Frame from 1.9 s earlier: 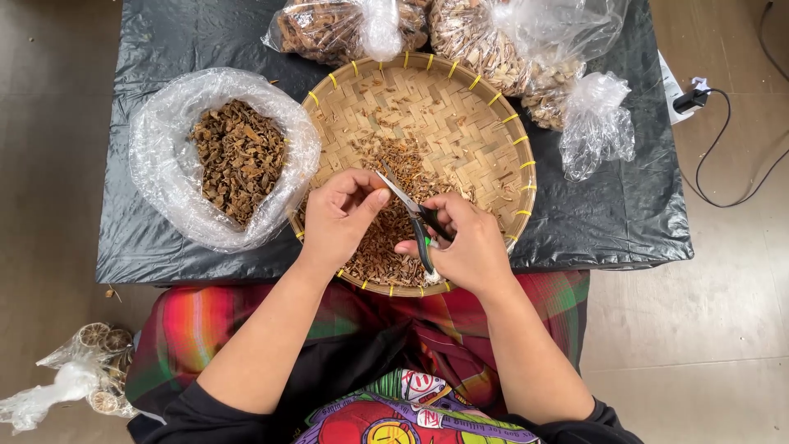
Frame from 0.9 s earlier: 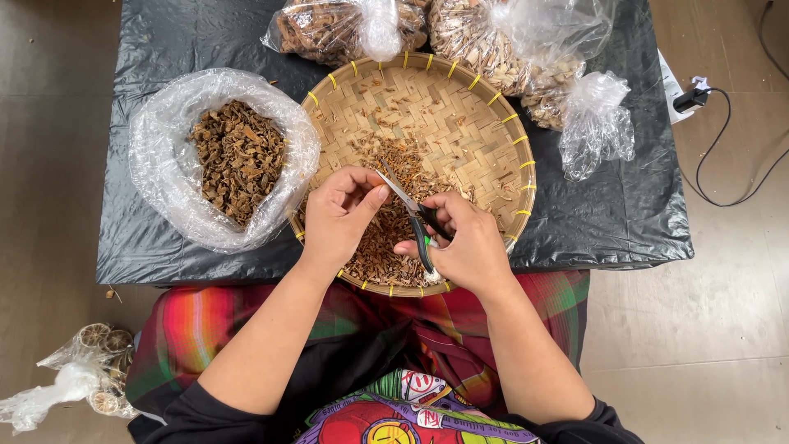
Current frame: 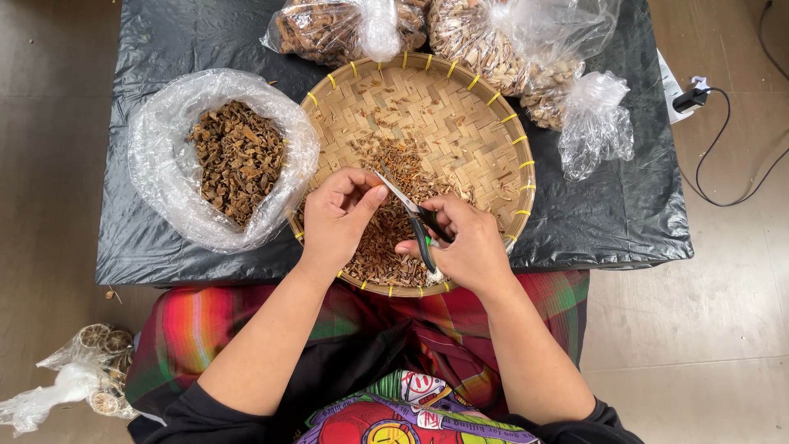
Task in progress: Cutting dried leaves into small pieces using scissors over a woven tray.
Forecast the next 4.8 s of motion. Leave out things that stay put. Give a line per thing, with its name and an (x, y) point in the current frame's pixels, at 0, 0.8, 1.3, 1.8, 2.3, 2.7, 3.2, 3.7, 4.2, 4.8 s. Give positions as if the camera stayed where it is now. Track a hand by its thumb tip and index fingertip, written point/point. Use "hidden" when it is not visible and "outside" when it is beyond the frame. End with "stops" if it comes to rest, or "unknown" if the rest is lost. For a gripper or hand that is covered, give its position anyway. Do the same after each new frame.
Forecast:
scissors with black and green handles: (413, 207) (414, 211) (420, 209) (428, 207) (425, 212) (421, 222) (419, 229) (415, 223) (408, 228) (409, 226)
small brown dried leaf piece: (381, 185) (382, 187) (375, 186) (381, 190) (379, 200) (375, 213) (370, 226) (372, 219) (383, 222) (383, 220)
left hand: (382, 190)/(382, 188) (388, 191)/(386, 190) (378, 186)/(379, 181) (382, 193)/(387, 184) (380, 204)/(383, 200) (374, 216)/(378, 213) (373, 227)/(377, 225) (374, 225)/(371, 216) (389, 224)/(385, 215) (388, 221)/(384, 211)
right hand: (403, 244)/(426, 211) (405, 246)/(424, 216) (410, 243)/(428, 215) (413, 233)/(434, 207) (411, 243)/(432, 218) (411, 250)/(431, 222) (408, 254)/(427, 227) (395, 254)/(428, 216) (397, 263)/(424, 221) (400, 260)/(425, 220)

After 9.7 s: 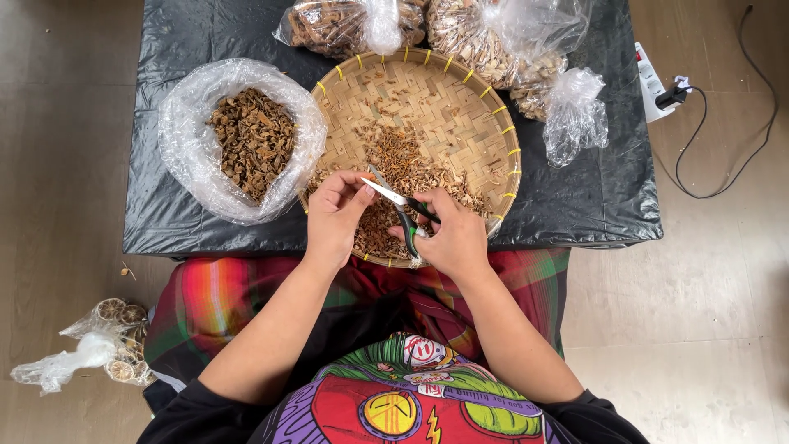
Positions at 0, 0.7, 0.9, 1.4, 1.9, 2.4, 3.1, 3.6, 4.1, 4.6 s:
scissors with black and green handles: (402, 201) (402, 201) (402, 203) (403, 200) (403, 200) (405, 197) (405, 196) (404, 196) (413, 195) (370, 208)
left hand: (374, 187)/(372, 179) (372, 188)/(369, 184) (372, 188)/(369, 185) (376, 191)/(374, 189) (376, 189)/(374, 189) (378, 188)/(377, 185) (375, 187)/(374, 183) (379, 188)/(369, 185) (338, 185)/(343, 176) (252, 134)/(252, 104)
right hand: (396, 230)/(416, 201) (398, 228)/(416, 202) (399, 228)/(416, 202) (398, 228)/(414, 202) (398, 228)/(416, 203) (401, 224)/(419, 201) (404, 219)/(419, 199) (400, 219)/(418, 197) (404, 221)/(422, 195) (370, 252)/(388, 190)

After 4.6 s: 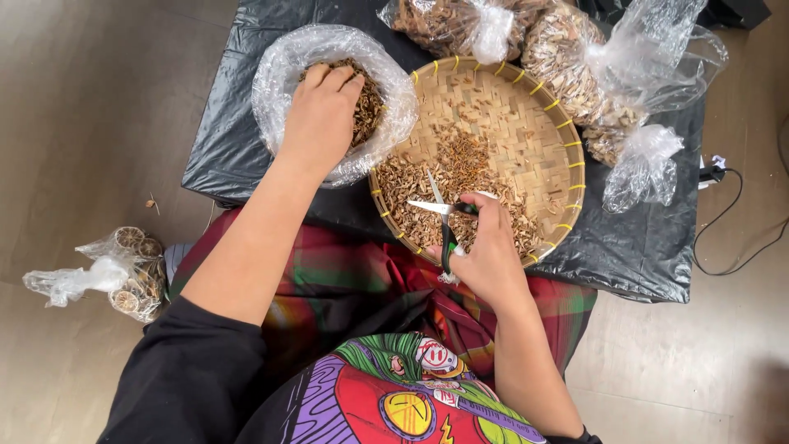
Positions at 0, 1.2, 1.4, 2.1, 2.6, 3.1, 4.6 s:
scissors with black and green handles: (445, 210) (467, 202) (445, 202) (447, 200) (468, 212) stops
small brown dried leaf piece: hidden hidden hidden (360, 91) (446, 184) (450, 195) (446, 194)
left hand: (349, 105)/(359, 76) (349, 102)/(354, 97) (350, 101)/(355, 95) (356, 101)/(358, 92) (444, 191)/(444, 186) (450, 202)/(450, 198) (447, 201)/(446, 202)
right hand: (433, 252)/(468, 197) (485, 239)/(499, 240) (462, 247)/(469, 241) (460, 244)/(475, 206) (466, 262)/(487, 218) (472, 261)/(490, 222) (473, 259)/(489, 229)

